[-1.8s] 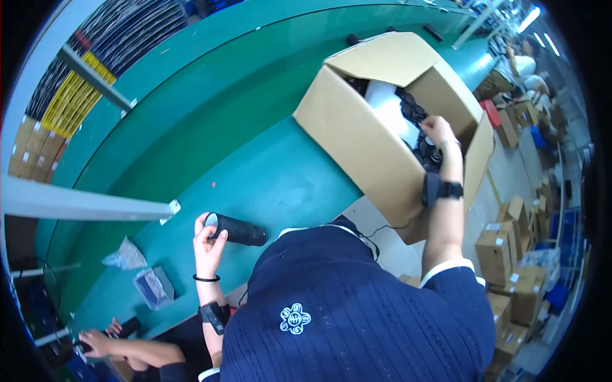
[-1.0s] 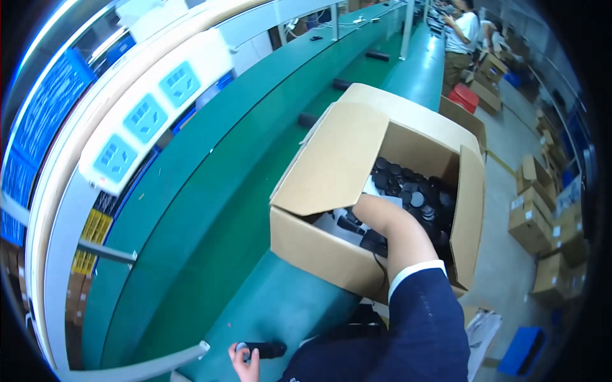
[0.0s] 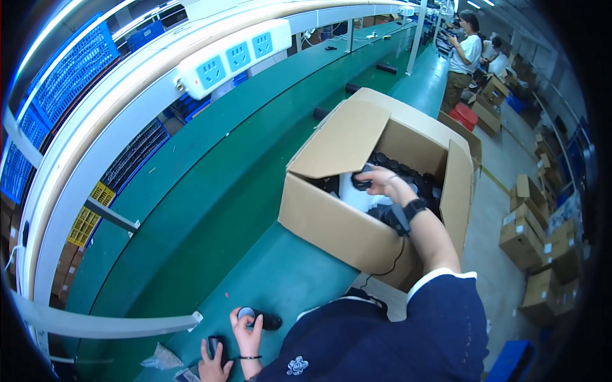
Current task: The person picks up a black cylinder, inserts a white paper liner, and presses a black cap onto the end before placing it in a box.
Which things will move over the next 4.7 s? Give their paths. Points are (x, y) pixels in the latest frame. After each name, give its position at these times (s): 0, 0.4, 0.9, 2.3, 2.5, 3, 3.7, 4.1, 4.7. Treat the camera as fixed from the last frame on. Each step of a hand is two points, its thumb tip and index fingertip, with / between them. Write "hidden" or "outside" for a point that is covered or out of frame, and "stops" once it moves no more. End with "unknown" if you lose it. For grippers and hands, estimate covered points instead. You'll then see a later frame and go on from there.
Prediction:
black cylinder: (260, 319) (262, 337) (234, 362) (251, 354) (250, 353) (250, 355) (241, 361) (236, 362) (236, 356)
bunch of black caps: (362, 179) (339, 249) (296, 257) (304, 252) stops
round black cap: hidden hidden hidden (268, 269) (263, 275) (262, 281) (251, 298) (255, 306) (252, 322)
left hand: (261, 318)/(253, 323) (271, 328)/(260, 331) (274, 336)/(265, 339) (276, 326)/(269, 331) (276, 326)/(268, 330) (277, 326)/(268, 330) (273, 330)/(243, 325) (264, 332)/(241, 322) (269, 330)/(246, 318)
right hand: (357, 177)/(360, 170) (340, 254)/(330, 235) (302, 262)/(296, 240) (269, 272)/(258, 261) (263, 276)/(253, 266) (260, 280)/(250, 270) (251, 288)/(236, 288) (256, 295)/(240, 297) (265, 326)/(238, 315)

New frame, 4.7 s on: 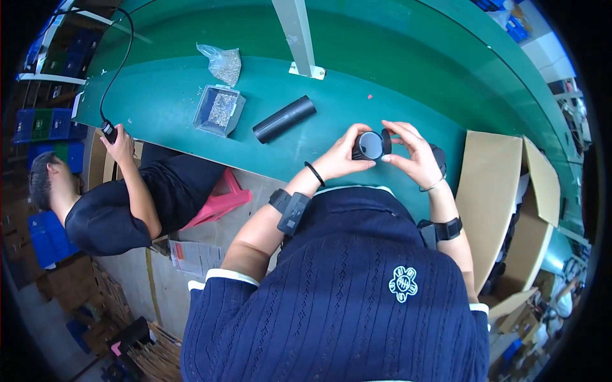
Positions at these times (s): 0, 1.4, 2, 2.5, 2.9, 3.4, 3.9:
black cylinder: (366, 147) (358, 155) (368, 151) (407, 99) (470, 97) (451, 98) (451, 98)
black cylinder: (284, 118) (284, 118) (284, 118) (284, 118) (297, 124) (321, 123) (318, 127)
round black cap: (386, 142) (376, 158) (371, 147) hidden hidden hidden hidden
left hand: (374, 163)/(372, 131) (382, 172)/(376, 132) (379, 158)/(375, 132) (337, 116)/(323, 98) (291, 146)/(280, 124) (336, 131)/(321, 100) (321, 133)/(317, 108)
right hand: (388, 159)/(386, 123) (378, 154)/(371, 142) (454, 136)/(447, 123) (415, 129)/(422, 101) (464, 101)/(476, 97) (382, 122)/(377, 115) (495, 189)/(492, 195)

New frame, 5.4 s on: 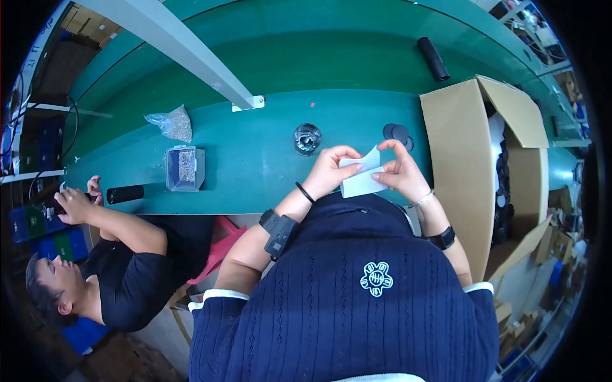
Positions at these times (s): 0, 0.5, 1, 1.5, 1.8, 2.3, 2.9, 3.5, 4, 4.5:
black cylinder: (307, 138) (307, 138) (308, 132) (317, 155) (316, 158) (315, 160) (314, 168) (316, 168) (295, 157) (294, 161)
white paper liner: (362, 174) (366, 185) (353, 125) (332, 130) (319, 134) (315, 155) (314, 165) (316, 166) (284, 146) (288, 151)
left hand: (359, 165)/(360, 158) (350, 182)/(362, 175) (322, 145)/(303, 117) (330, 163)/(325, 128) (333, 155)/(327, 129) (323, 172)/(311, 144) (322, 181)/(311, 172) (324, 184)/(314, 176) (299, 162)/(281, 134) (304, 163)/(289, 138)
right hand: (376, 175)/(376, 157) (375, 171)/(376, 166) (375, 114)/(371, 106) (348, 113)/(337, 108) (340, 123)/(323, 121) (335, 165)/(323, 157) (330, 177)/(323, 170) (333, 178)/(324, 171) (395, 134)/(394, 116) (406, 124)/(382, 113)

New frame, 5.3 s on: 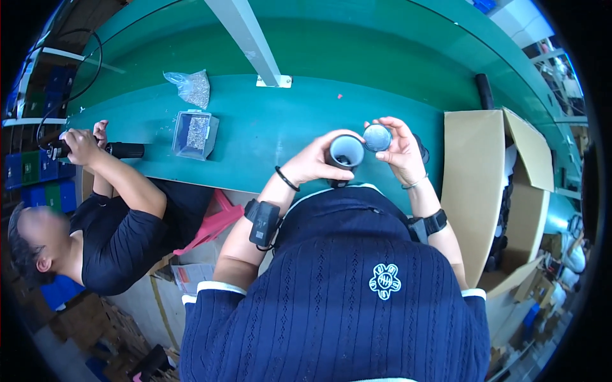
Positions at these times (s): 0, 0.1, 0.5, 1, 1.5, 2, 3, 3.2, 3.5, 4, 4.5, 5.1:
round black cap: (377, 138) (372, 136) (371, 138) (362, 145) (364, 150) (369, 151) (365, 151) (365, 151) (365, 151) (364, 150) (359, 156) (346, 158)
left hand: (352, 177)/(359, 140) (356, 177)/(364, 141) (358, 165)/(358, 131) (359, 165)/(353, 130) (371, 171)/(359, 135) (375, 167)/(366, 137) unknown
right hand: (380, 157)/(383, 118) (375, 153)/(377, 114) (387, 131)/(364, 123) (370, 158)/(363, 126) (374, 167)/(364, 138) (379, 168)/(370, 141) (372, 169)/(366, 141) (371, 168)/(363, 142) (371, 167)/(365, 141) (372, 167)/(365, 140) (364, 161)/(358, 143) (348, 150)/(340, 145)

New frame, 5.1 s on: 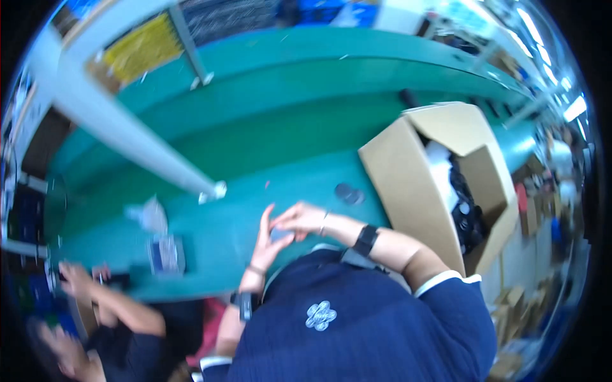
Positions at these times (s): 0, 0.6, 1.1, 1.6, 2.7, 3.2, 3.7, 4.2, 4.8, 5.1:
black cylinder: (282, 235) (286, 188) (338, 113) (370, 117) stops
white paper liner: hidden hidden hidden hidden (313, 221) (307, 220) (305, 225) (319, 235) (320, 231) (299, 236)
left hand: (293, 239)/(273, 208) (243, 211)/(247, 203) (242, 247)/(246, 244) (272, 220)/(275, 219) (297, 217)/(301, 203) (294, 222)/(297, 213) (293, 226)/(297, 216) (302, 242)/(307, 226) (299, 245)/(305, 233) (280, 247)/(283, 239)
right hand: (279, 227)/(273, 226) (298, 205)/(294, 175) (332, 134)/(333, 122) (451, 181)/(450, 179) (336, 240)/(330, 233) (329, 235)/(320, 227) (329, 227)/(318, 220) (330, 231)/(323, 216) (329, 219)/(323, 216) (310, 218)/(310, 223)

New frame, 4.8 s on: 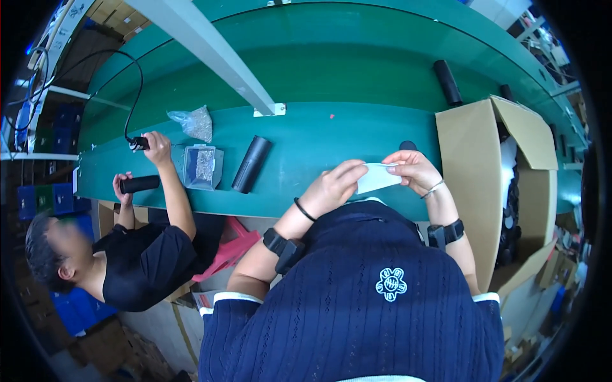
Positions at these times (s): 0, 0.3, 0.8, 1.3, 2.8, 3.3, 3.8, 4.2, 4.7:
black cylinder: (251, 164) (251, 164) (252, 153) (277, 146) (357, 163) (358, 165) (357, 165) (355, 177) (354, 179)
white paper liner: (378, 178) (355, 175) (368, 154) (370, 147) (377, 144) (371, 144) (361, 160) (357, 175) (355, 177)
left hand: (352, 184)/(363, 174) (331, 180)/(338, 172) (257, 161)/(237, 141) (272, 160)/(256, 138) (370, 176)/(357, 144) (374, 166)/(363, 146) (367, 180)/(357, 145) (362, 193)/(352, 181) (361, 196)/(353, 184)
right hand: (391, 169)/(385, 163) (372, 161)/(370, 166) (382, 147)/(381, 148) (386, 150)/(380, 138) (399, 139)/(388, 111) (389, 136)/(371, 115) (378, 172)/(365, 158) (374, 186)/(368, 177) (371, 191)/(367, 184)

